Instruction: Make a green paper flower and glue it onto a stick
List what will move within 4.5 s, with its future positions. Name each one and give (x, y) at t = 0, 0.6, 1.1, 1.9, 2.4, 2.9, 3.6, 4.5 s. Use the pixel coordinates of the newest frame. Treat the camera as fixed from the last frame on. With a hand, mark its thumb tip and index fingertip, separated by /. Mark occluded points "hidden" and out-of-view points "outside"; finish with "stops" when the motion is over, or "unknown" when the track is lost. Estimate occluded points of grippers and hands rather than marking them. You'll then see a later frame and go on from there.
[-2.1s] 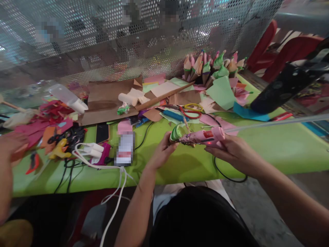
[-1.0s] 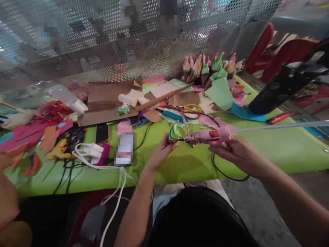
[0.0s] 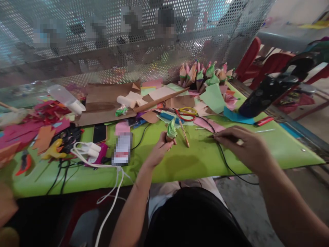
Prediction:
right hand: (217, 137)/(215, 138) (180, 137)/(177, 139) (178, 138)/(178, 137) (176, 140)/(176, 141) (176, 140)/(175, 142) (175, 142)/(176, 144) (175, 143)/(173, 145) (180, 139)/(179, 140)

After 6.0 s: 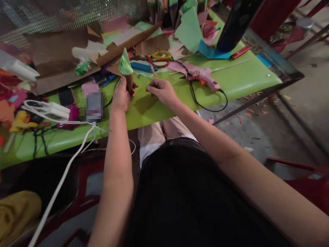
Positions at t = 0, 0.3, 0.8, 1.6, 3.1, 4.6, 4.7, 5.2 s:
green paper swirl flower on brown cone: (126, 69) (127, 66) (123, 66) (132, 71) (138, 74) (144, 76) (143, 75) (141, 74)
left hand: (123, 76)/(132, 79) (127, 78)/(131, 79) (131, 82)/(130, 75) (140, 87)/(141, 85) (143, 91)/(145, 87) (147, 94)/(150, 90) (147, 94)/(150, 90) (144, 93)/(150, 88)
right hand: (146, 89)/(149, 93) (145, 90)/(148, 94) (144, 93)/(146, 95) (148, 87)/(151, 87) (144, 79)/(142, 80) (150, 79)/(149, 82) (149, 78)/(148, 80) (139, 63)/(143, 63)

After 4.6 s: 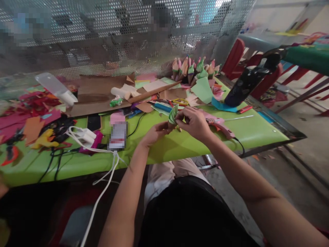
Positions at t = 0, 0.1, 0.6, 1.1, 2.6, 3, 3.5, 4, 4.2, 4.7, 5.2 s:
green paper swirl flower on brown cone: (173, 117) (172, 116) (173, 116) (172, 116) (164, 112) (165, 116) (167, 116) (175, 119) (176, 123) (176, 126) (175, 128)
left hand: (174, 131)/(174, 127) (174, 131)/(174, 127) (173, 131)/(175, 126) (172, 131)/(174, 126) (167, 128)/(167, 123) (168, 126)/(163, 119) (166, 125)/(163, 118) (169, 127)/(171, 121) (170, 129)/(173, 121) (168, 129)/(172, 123) (167, 128)/(168, 124)
right hand: (178, 120)/(177, 122) (178, 120)/(177, 121) (175, 109)/(175, 108) (178, 111)/(180, 110) (182, 118)/(180, 120) (179, 128)/(178, 128) (179, 130)/(178, 129) (192, 114)/(192, 103) (183, 118)/(178, 115) (182, 126)/(177, 126) (182, 130)/(175, 131)

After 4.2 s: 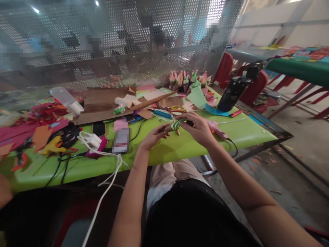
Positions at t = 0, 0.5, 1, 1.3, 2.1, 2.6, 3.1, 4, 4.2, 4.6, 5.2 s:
green paper swirl flower on brown cone: (174, 126) (174, 129) (174, 131) (174, 131) (175, 132) (176, 133) (175, 134) (174, 135) (174, 136) stops
pink hot glue gun: (216, 129) (216, 129) (216, 129) (216, 129) (212, 126) (215, 118) (204, 121) (200, 132) (198, 132) (197, 138) (199, 139)
left hand: (169, 132)/(171, 125) (168, 132)/(171, 127) (166, 131)/(168, 128) (167, 131)/(168, 128) (168, 131)/(168, 128) (167, 132)/(169, 129) (167, 134)/(168, 131) (167, 134)/(169, 131) (167, 135)/(169, 131) stops
right hand: (180, 121)/(176, 119) (180, 129)/(175, 129) (179, 132)/(173, 133) (177, 132)/(173, 130) (216, 132)/(218, 127) (217, 128)/(218, 123) (203, 131)/(201, 131) (195, 139)/(193, 137) (194, 140)/(192, 139) (193, 140)/(196, 142) (197, 141)/(197, 140)

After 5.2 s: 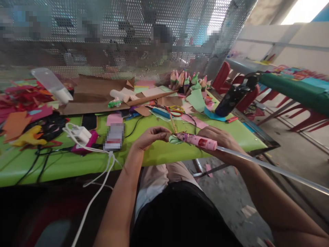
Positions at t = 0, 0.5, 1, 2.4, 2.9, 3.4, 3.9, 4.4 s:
green paper swirl flower on brown cone: (173, 139) (173, 139) (173, 140) (173, 140) (173, 139) (172, 138) (170, 132) (171, 132)
pink hot glue gun: (200, 142) (201, 140) (202, 139) (200, 138) (202, 137) (203, 135) (219, 118) (216, 131)
left hand: (167, 136)/(169, 133) (167, 136)/(169, 134) (166, 136)/(168, 134) (167, 137)/(169, 135) (166, 136)/(168, 133) (165, 135)/(166, 132) (162, 131)/(163, 126) (163, 132)/(164, 128)
right hand: (198, 144)/(197, 143) (199, 143)/(200, 144) (198, 143)/(202, 145) (195, 142)/(202, 144) (197, 141)/(204, 143) (198, 141)/(205, 143) (213, 122)/(213, 127) (215, 125)/(221, 127)

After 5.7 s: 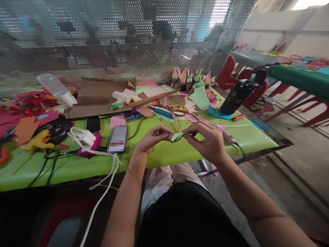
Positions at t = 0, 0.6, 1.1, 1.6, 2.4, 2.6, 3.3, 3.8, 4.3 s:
green paper swirl flower on brown cone: (176, 137) (166, 122) (170, 121) (170, 120) (158, 114) (156, 114) (160, 113) (158, 121) (158, 123)
left hand: (170, 136)/(170, 134) (160, 125)/(161, 124) (167, 130)/(168, 130) (169, 132)/(169, 130) (164, 126)/(162, 122) (164, 126)/(161, 122) (165, 126)/(162, 125) (160, 127)/(153, 127) (161, 129)/(159, 129)
right hand: (185, 133)/(183, 136) (177, 131)/(176, 130) (175, 127)/(172, 129) (175, 126)/(173, 127) (178, 132)/(176, 134) (178, 133)/(176, 135) (178, 133)/(176, 135) (175, 136)/(172, 134) (178, 137)/(180, 129)

